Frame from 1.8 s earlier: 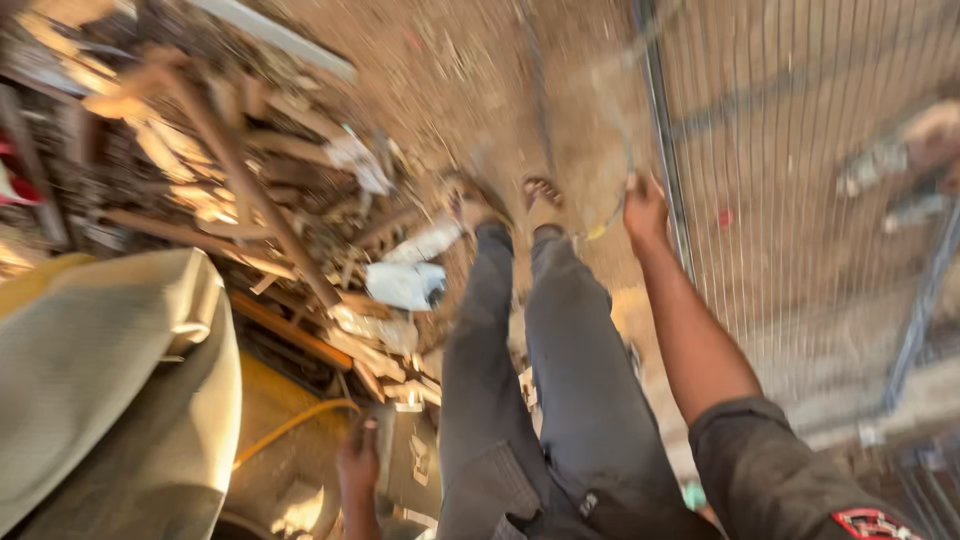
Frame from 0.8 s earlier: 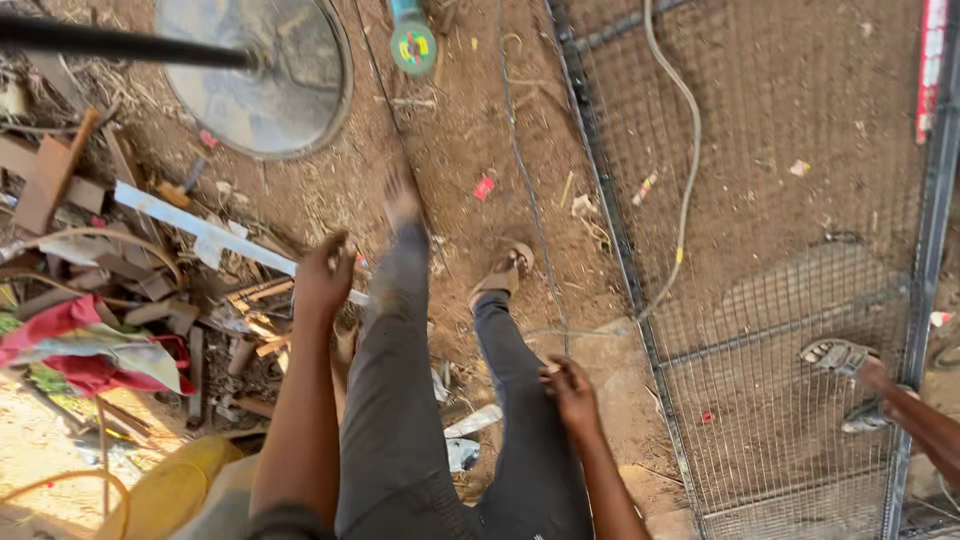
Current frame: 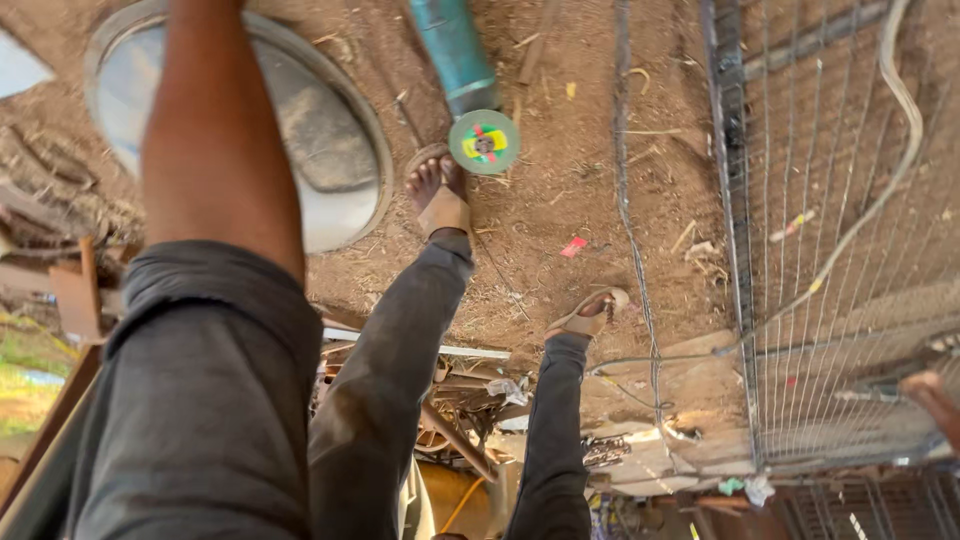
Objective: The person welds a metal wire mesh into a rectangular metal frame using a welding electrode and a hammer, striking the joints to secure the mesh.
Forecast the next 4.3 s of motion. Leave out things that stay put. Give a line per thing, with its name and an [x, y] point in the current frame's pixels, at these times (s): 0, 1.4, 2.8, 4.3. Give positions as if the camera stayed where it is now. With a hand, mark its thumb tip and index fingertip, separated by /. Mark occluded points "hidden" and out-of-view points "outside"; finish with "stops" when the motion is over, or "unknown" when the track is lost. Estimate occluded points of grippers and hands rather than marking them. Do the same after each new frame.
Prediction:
left hand: [290, 22]/[273, 15] [273, 6]/outside [444, 298]/[452, 291] outside
right hand: [509, 528]/[505, 508] [480, 512]/[477, 489] [489, 518]/[489, 495] outside

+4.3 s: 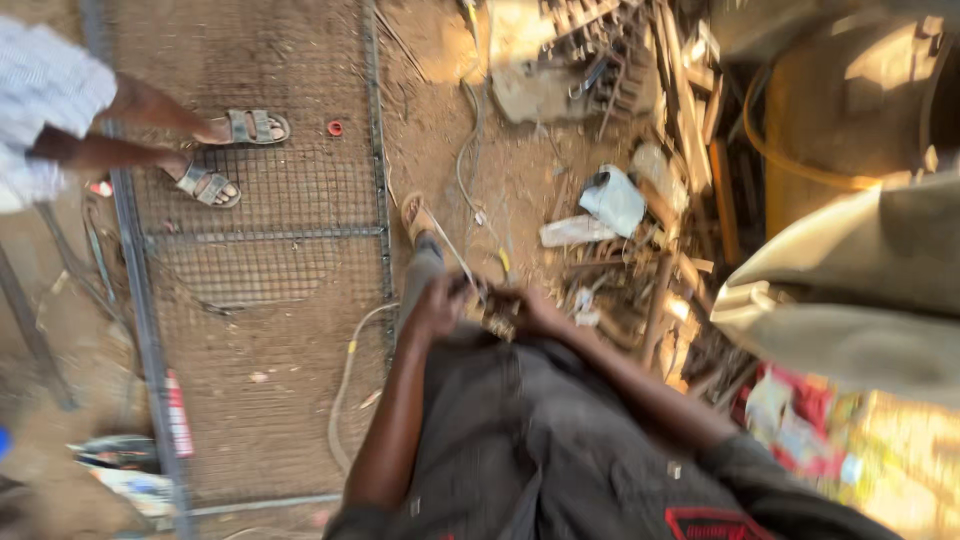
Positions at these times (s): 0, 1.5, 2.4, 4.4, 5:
welding electrode holder: hidden [456, 3] outside outside outside
welding electrode rod: [454, 252] outside outside outside outside
left hand: [474, 277]/[480, 280] outside outside unknown
right hand: [499, 307]/[492, 300] [441, 12]/[475, 5] outside outside outside

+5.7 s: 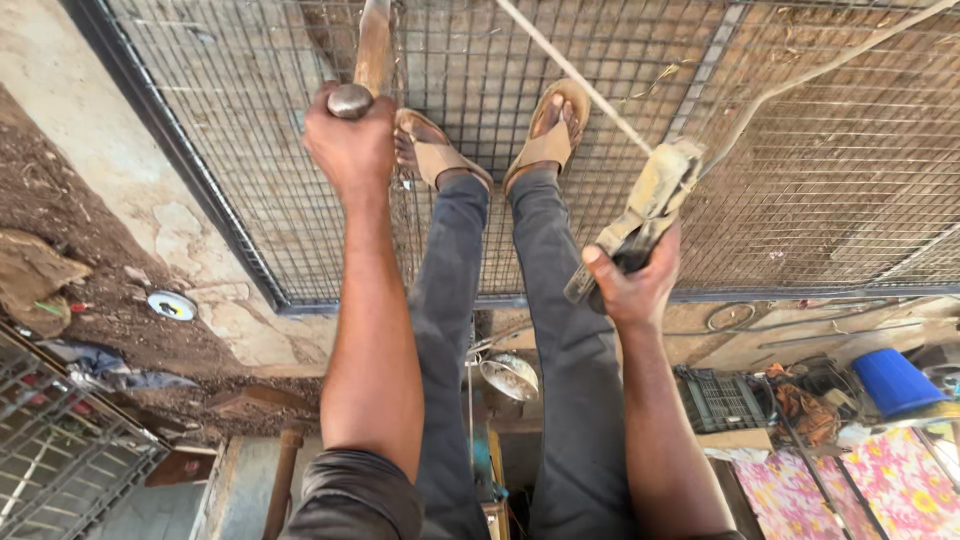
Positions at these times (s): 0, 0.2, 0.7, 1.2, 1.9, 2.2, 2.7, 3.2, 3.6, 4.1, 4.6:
welding electrode holder: [641, 218] [634, 209] [546, 125] [576, 103] [526, 97] [590, 80] [536, 95] [655, 35] [653, 21] [576, 68] [544, 97]
welding electrode rod: [574, 75] [560, 69] [472, 25] [548, 14] [462, 12] [462, 7] outside outside outside outside [481, 13]
wooden-handled hammer: [366, 69] [372, 49] [378, 43] [378, 41] [374, 30] [374, 24] [371, 24] [362, 24] [356, 17] [365, 31] [359, 40]
left hand: [381, 104]/[358, 94] [386, 79]/[361, 69] [392, 73]/[360, 67] [389, 65]/[347, 46] [385, 59]/[332, 34] [385, 51]/[341, 36] [383, 53]/[332, 30] [369, 49]/[338, 37] [368, 45]/[328, 23] [377, 62]/[348, 54] [369, 70]/[326, 50]
right hand: [591, 253]/[646, 208] [586, 241]/[638, 195] [511, 165]/[553, 111] [549, 114]/[564, 97] [506, 153]/[548, 103] [563, 81]/[580, 59] [508, 150]/[553, 86] outside outside [538, 134]/[588, 60] [509, 142]/[552, 91]

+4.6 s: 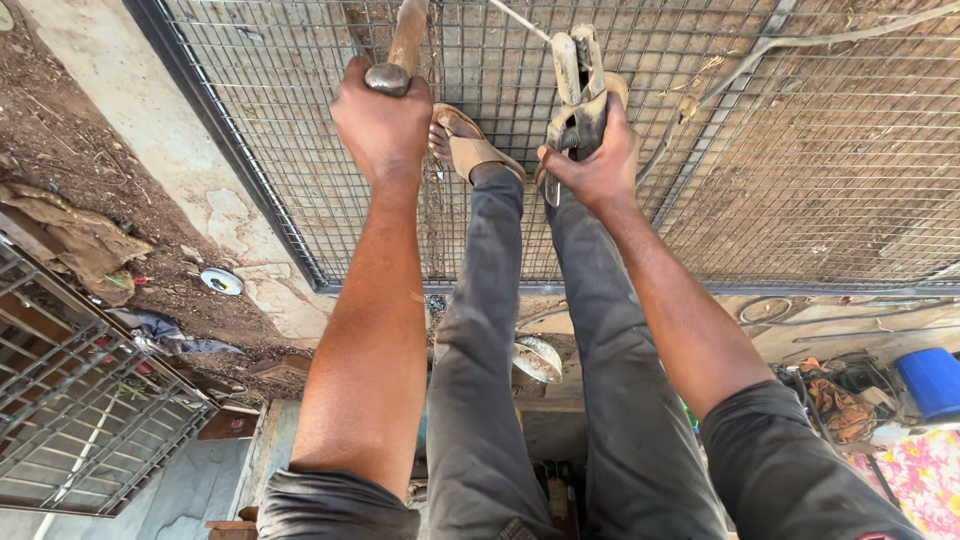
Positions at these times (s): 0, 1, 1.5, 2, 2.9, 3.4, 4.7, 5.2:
welding electrode holder: [579, 102] [572, 96] [567, 99] [548, 140] [571, 188] [482, 287] [372, 153] [365, 138]
welding electrode rod: [519, 19] [515, 16] [501, 31] [487, 45] [505, 58] [435, 132] [313, 43] [317, 43]
wooden-handled hammer: [401, 51] [395, 38] [396, 43] [404, 45] [397, 46] [357, 73] [220, 30] [219, 44]
left hand: [409, 80]/[370, 61] [407, 61]/[356, 29] [409, 63]/[360, 39] [416, 76]/[378, 60] [408, 85]/[380, 74] [361, 105]/[333, 83] [225, 60]/[181, 25] [223, 69]/[194, 39]
right hand: [543, 147]/[587, 97] [538, 144]/[576, 99] [535, 144]/[576, 97] [529, 180]/[577, 112] [528, 224]/[581, 177] [424, 307]/[502, 262] [333, 187]/[394, 157] [333, 169]/[392, 137]

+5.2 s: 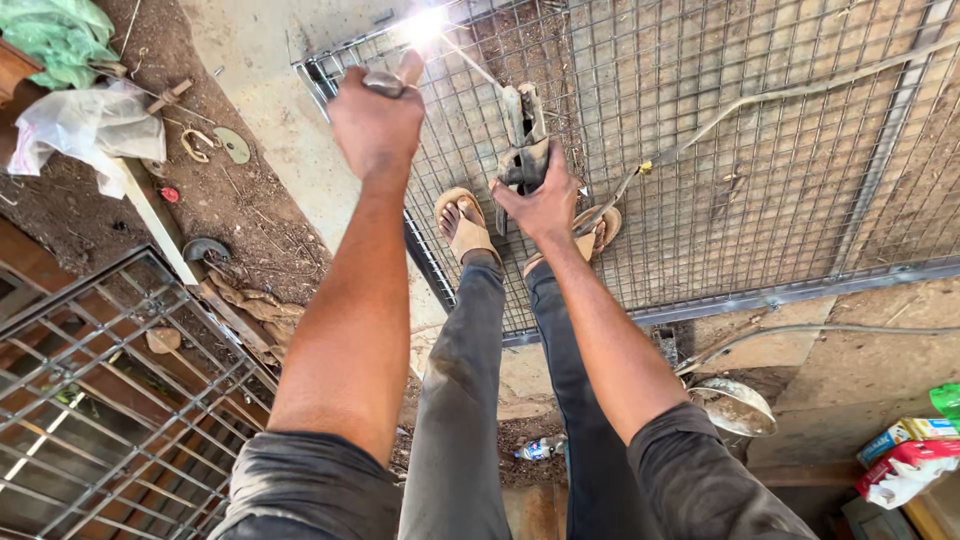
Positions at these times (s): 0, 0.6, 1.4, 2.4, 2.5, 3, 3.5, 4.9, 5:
welding electrode holder: [523, 143] [531, 140] [531, 135] [527, 146] [533, 152] [544, 179] [541, 198] [466, 175] [460, 175]
welding electrode rod: [473, 63] [497, 73] [488, 67] [496, 86] [504, 94] [495, 97] [501, 115] [413, 101] [404, 100]
wooden-handled hammer: [401, 75] [392, 89] [400, 79] [396, 103] [395, 101] [406, 105] [399, 124] [287, 111] [283, 107]
left hand: [405, 94]/[381, 79] [399, 102]/[377, 95] [408, 100]/[383, 90] [394, 95]/[358, 80] [400, 100]/[362, 83] [422, 130]/[398, 125] [415, 144]/[391, 135] [287, 133]/[262, 121] [282, 127]/[251, 113]
right hand: [497, 181]/[548, 136] [499, 178]/[534, 150] [498, 174]/[534, 143] [496, 187]/[531, 157] [499, 197]/[536, 166] [507, 215]/[549, 180] [500, 233]/[561, 190] [429, 217]/[473, 178] [424, 217]/[463, 181]

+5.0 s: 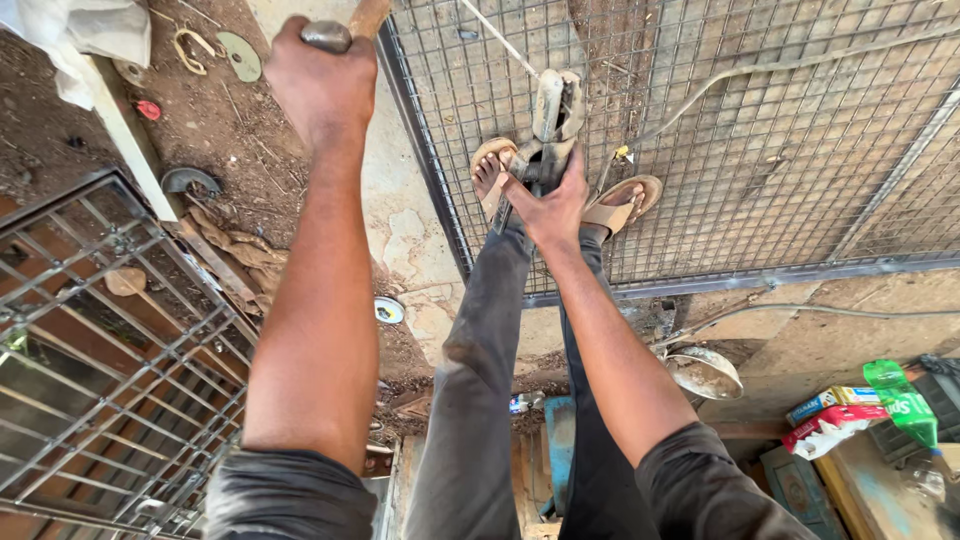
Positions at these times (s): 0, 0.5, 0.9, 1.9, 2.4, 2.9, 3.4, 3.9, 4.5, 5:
welding electrode holder: [550, 133] [543, 124] [540, 127] [585, 186] [618, 174] [621, 177] [616, 165] [595, 173] [586, 159] [587, 168]
welding electrode rod: [501, 37] [488, 19] [477, 2] [528, 46] [573, 39] [571, 43] [566, 24] [538, 45] [531, 28] [529, 41]
wooden-handled hammer: [354, 25] [359, 16] outside [346, 41] [383, 38] [382, 55] [388, 32] [337, 16] [341, 36] [350, 39]
left hand: [352, 50]/[312, 27] [357, 42]/[336, 38] [350, 34]/[320, 14] [330, 79]/[313, 75] [363, 78]/[343, 70] [370, 90]/[350, 85] [374, 52]/[344, 51] [309, 31]/[285, 18] [316, 63]/[303, 60] [322, 55]/[296, 57]
right hand: [503, 177]/[550, 140] [499, 161]/[540, 131] [491, 167]/[540, 134] [531, 223]/[588, 181] [558, 209]/[628, 168] [564, 212]/[624, 170] [559, 198]/[624, 158] [541, 200]/[599, 161] [533, 196]/[591, 152] [534, 206]/[596, 163]

